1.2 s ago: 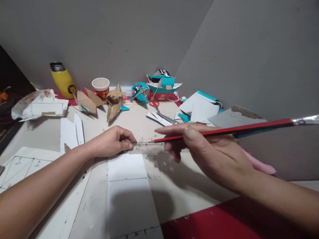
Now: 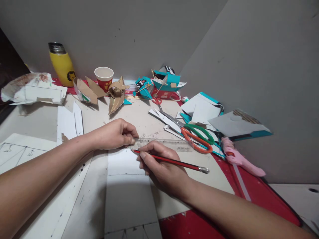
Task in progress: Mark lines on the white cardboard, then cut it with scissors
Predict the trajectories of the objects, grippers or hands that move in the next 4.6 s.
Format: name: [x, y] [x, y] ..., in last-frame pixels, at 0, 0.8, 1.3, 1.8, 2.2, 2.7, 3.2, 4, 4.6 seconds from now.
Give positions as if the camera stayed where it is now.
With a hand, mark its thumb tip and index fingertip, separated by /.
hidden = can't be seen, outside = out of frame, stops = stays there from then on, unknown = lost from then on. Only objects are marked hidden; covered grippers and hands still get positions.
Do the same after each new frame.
red and black pencil: [171, 161] [205, 151] [203, 154] [207, 152] [207, 153] [184, 165] [173, 166] stops
right hand: [140, 153]/[140, 156] [175, 133]/[169, 132] [167, 135]/[165, 133] [173, 132]/[169, 131] [171, 133]/[168, 131] [147, 154]/[143, 153] [142, 154]/[137, 157] stops

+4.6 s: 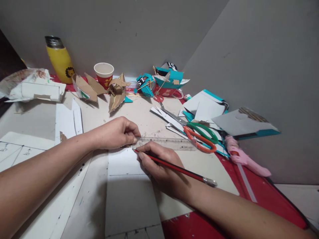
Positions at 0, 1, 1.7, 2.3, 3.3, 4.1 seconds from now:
red and black pencil: [174, 167] [175, 165] [203, 168] [196, 168] [195, 171] [194, 145]
clear plastic ruler: [161, 143] [162, 142] [165, 128] [151, 136] [148, 139] [139, 141]
left hand: [138, 143]/[139, 146] [138, 143]/[139, 146] [135, 125]/[133, 124] [119, 136]/[114, 136] [117, 139]/[115, 139] [116, 140]/[115, 142]
right hand: [141, 154]/[137, 156] [141, 153]/[138, 158] [155, 152]/[153, 151] [149, 154]/[147, 154] [147, 157]/[145, 158] [144, 147]/[145, 146]

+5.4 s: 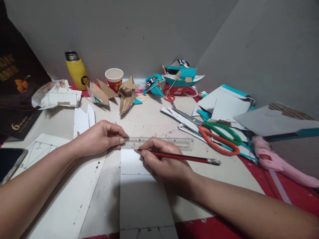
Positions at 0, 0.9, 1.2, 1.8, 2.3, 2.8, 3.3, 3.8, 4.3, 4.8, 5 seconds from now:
red and black pencil: [177, 157] [177, 159] [175, 160] [173, 162] [174, 161] [174, 161] [174, 159] [174, 158] [286, 179] [287, 191] [287, 208]
clear plastic ruler: [157, 142] [154, 142] [155, 143] [155, 143] [155, 143] [154, 143] [154, 142] [155, 143] [157, 138] [173, 153] [175, 150]
left hand: [126, 141]/[128, 144] [125, 142]/[128, 145] [126, 142]/[128, 145] [126, 142]/[128, 145] [126, 142]/[128, 145] [126, 143]/[128, 145] [126, 142]/[128, 145] [126, 143]/[128, 145] [126, 138]/[126, 137] [142, 157]/[139, 158] [139, 155]/[137, 156]
right hand: [144, 152]/[142, 155] [143, 154]/[140, 157] [142, 153]/[139, 157] [141, 153]/[137, 157] [141, 153]/[138, 158] [141, 153]/[138, 158] [140, 153]/[138, 158] [141, 153]/[139, 159] [182, 137]/[166, 140] [196, 169]/[180, 168] [194, 178]/[182, 176]

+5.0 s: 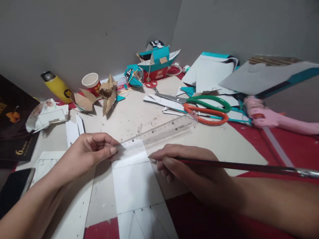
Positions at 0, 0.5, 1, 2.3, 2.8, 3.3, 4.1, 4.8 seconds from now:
red and black pencil: [233, 166] [239, 158] [253, 154] [254, 151] [252, 152] [248, 153] [231, 163] [216, 168]
clear plastic ruler: [152, 138] [160, 148] [162, 145] [170, 148] [169, 148] [167, 148] [169, 149] [161, 145]
left hand: [119, 151]/[119, 152] [132, 156]/[131, 159] [136, 151]/[135, 154] [140, 153]/[139, 153] [140, 154]/[141, 152] [140, 153]/[141, 152] [140, 153]/[142, 152] [125, 154]/[127, 153]
right hand: [163, 160]/[153, 160] [172, 154]/[171, 159] [174, 151]/[173, 156] [174, 148]/[173, 154] [173, 149]/[171, 154] [172, 149]/[169, 154] [166, 158]/[159, 160] [162, 165]/[155, 168]

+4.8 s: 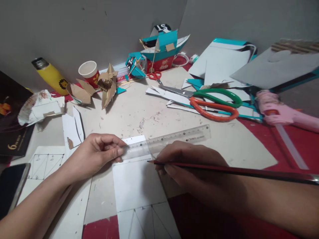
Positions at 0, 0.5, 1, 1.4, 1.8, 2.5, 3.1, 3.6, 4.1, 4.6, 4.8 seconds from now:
red and black pencil: [232, 171] [190, 185] [202, 205] [144, 196] [141, 198] [142, 202] [141, 201] [142, 200] [193, 184] [185, 184] [184, 184]
clear plastic ruler: [164, 142] [162, 143] [162, 145] [161, 146] [163, 145] [154, 147] [155, 149] [155, 150] [152, 148] [149, 150] [148, 150]
left hand: [125, 151]/[127, 150] [128, 150]/[129, 151] [128, 151]/[130, 153] [127, 152]/[128, 153] [127, 151]/[127, 152] [117, 152]/[118, 152] [119, 154]/[120, 153] [117, 155]/[119, 155] [118, 155]/[118, 158] [118, 157]/[115, 160] [118, 157]/[114, 160]
right hand: [167, 164]/[159, 167] [152, 172]/[137, 169] [157, 189]/[141, 189] [159, 210]/[145, 206] [163, 216]/[145, 209] [165, 221]/[145, 211] [168, 223]/[146, 213] [169, 222]/[147, 216] [154, 172]/[140, 169] [148, 172]/[134, 169] [147, 172]/[134, 169]

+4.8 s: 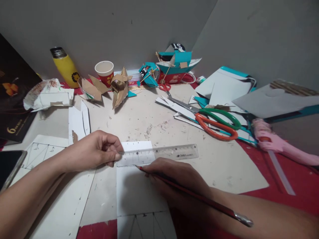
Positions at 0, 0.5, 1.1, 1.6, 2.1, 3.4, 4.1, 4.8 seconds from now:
red and black pencil: [193, 194] [196, 192] [202, 191] [242, 169] [229, 170] [189, 188] stops
right hand: [154, 177]/[142, 172] [155, 177]/[142, 171] [157, 172]/[146, 168] [179, 153]/[176, 151] [173, 158]/[167, 155] [151, 174]/[143, 175] stops

